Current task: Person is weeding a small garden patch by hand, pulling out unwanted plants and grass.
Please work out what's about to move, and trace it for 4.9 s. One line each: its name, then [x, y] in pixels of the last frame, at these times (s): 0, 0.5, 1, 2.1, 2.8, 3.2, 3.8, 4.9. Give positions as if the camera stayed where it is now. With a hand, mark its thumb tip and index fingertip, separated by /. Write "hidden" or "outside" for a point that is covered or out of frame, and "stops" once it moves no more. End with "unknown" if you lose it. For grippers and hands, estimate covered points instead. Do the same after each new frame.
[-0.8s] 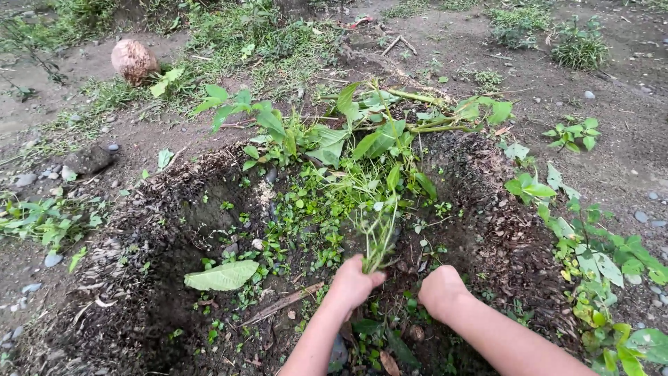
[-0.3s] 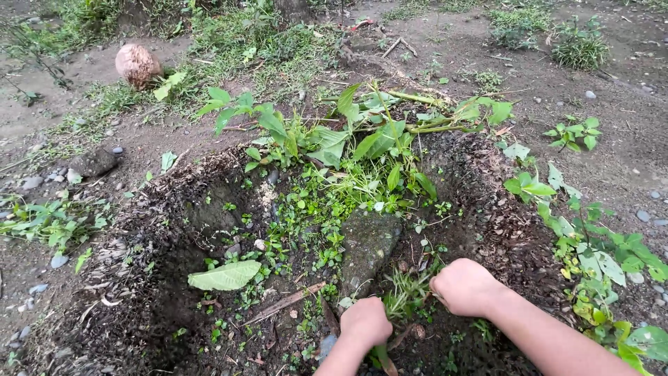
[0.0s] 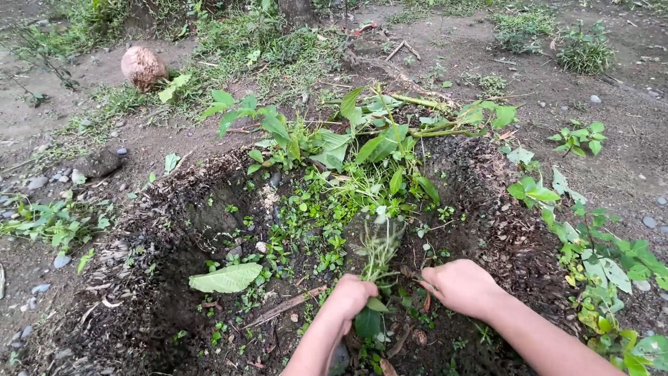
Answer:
bunch of thin green weeds: [377, 263] [349, 239] [231, 269] outside hidden hidden hidden hidden
left hand: [377, 296]/[370, 292] [347, 262]/[350, 266] [216, 314]/[215, 307] [104, 375]/[85, 359] [342, 241]/[339, 234] [405, 226]/[400, 201] [388, 211]/[380, 200] [386, 201]/[391, 193]
right hand: [426, 283]/[442, 290] [387, 312]/[403, 294] [225, 318]/[228, 305] [186, 357]/[162, 339] [419, 216]/[404, 200] [426, 220]/[408, 211] [424, 224]/[412, 222] [423, 225]/[419, 226]

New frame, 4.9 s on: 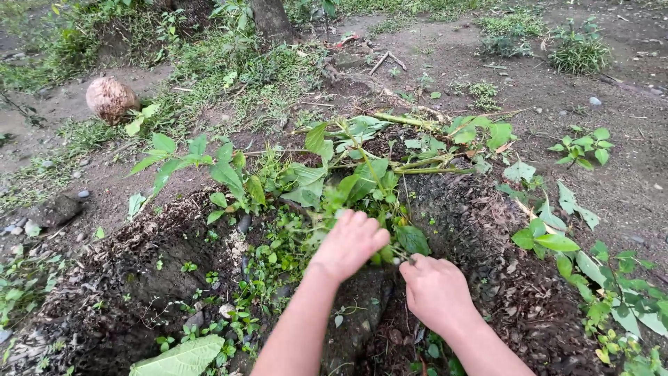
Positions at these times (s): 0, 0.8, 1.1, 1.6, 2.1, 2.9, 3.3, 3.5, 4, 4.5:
bunch of broad-leaved weed stems: [353, 214] [341, 232] [349, 250] [356, 269] [360, 279] [341, 277] [353, 297] [357, 300] [357, 301] [363, 305]
left hand: [369, 251]/[375, 240] [374, 237]/[378, 240] [388, 252]/[392, 255] [395, 259]/[399, 262] [397, 267]/[398, 269] [380, 260]/[382, 268] [393, 274]/[398, 281] [394, 284]/[399, 284] [394, 289]/[397, 290] [403, 289]/[402, 302]
right hand: [415, 278]/[410, 278] [416, 284]/[413, 287] [417, 285]/[417, 289] [419, 277]/[420, 280] [417, 273]/[421, 278] [407, 270]/[406, 270] [408, 243]/[405, 237] [412, 255]/[409, 246] [409, 264]/[401, 253] [412, 264]/[403, 261]

